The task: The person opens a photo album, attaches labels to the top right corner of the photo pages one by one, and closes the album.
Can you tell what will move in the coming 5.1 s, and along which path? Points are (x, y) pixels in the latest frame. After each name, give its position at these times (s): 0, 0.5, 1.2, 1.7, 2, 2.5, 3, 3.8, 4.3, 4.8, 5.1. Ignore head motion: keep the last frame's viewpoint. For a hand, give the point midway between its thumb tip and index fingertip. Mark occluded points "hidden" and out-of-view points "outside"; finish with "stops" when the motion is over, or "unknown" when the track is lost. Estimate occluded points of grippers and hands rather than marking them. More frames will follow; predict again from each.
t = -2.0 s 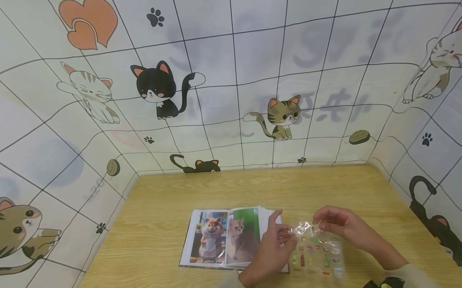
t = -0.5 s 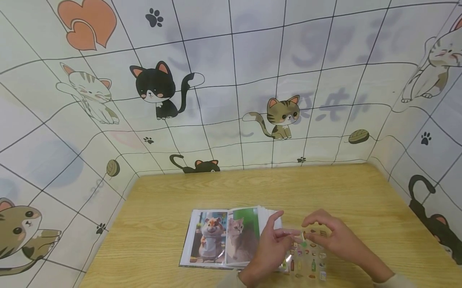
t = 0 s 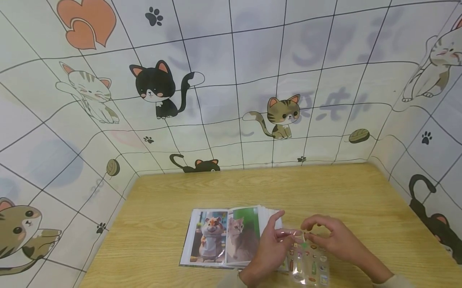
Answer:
clear sticker sheet: (308, 257) (302, 257) (301, 255) (304, 254) (305, 254) (306, 254) (307, 253) (314, 252) (315, 252) (303, 241) (303, 241)
right hand: (306, 233) (306, 234) (307, 237) (310, 239) (312, 237) (312, 236) (314, 234) (316, 232) (316, 232) (316, 231) (312, 231)

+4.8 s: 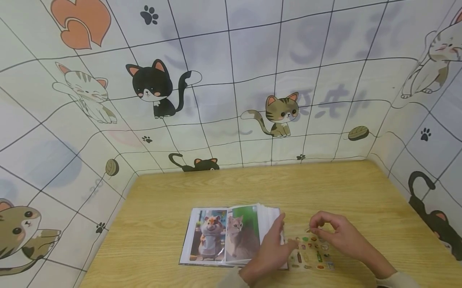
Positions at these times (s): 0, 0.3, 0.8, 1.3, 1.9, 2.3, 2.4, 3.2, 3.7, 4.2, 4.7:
small label sticker: (308, 230) (305, 229) (299, 226) (288, 220) (272, 217) (263, 212) (262, 211) (255, 211) stops
left hand: (294, 226) (288, 224) (270, 228) (259, 231) (263, 236) (263, 238) unknown
right hand: (314, 230) (311, 229) (304, 225) (292, 219) (277, 214) (269, 209) (267, 208) (259, 205) stops

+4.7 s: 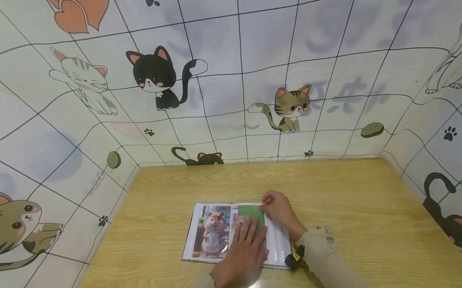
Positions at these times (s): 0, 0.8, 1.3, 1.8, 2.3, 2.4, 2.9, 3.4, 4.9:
right hand: (264, 205) (265, 205) (267, 203) (269, 201) (269, 202) (268, 202) (268, 203) (272, 203) (278, 226)

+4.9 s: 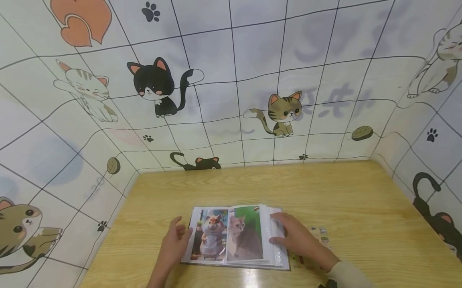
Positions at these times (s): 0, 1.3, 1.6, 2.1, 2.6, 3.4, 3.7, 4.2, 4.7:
photo album: (234, 236) (234, 235) (236, 234) (241, 233) (246, 235) (255, 235) stops
left hand: (188, 223) (190, 215) (198, 214) (208, 211) (219, 210) (246, 208) (253, 210) (265, 216) (270, 218)

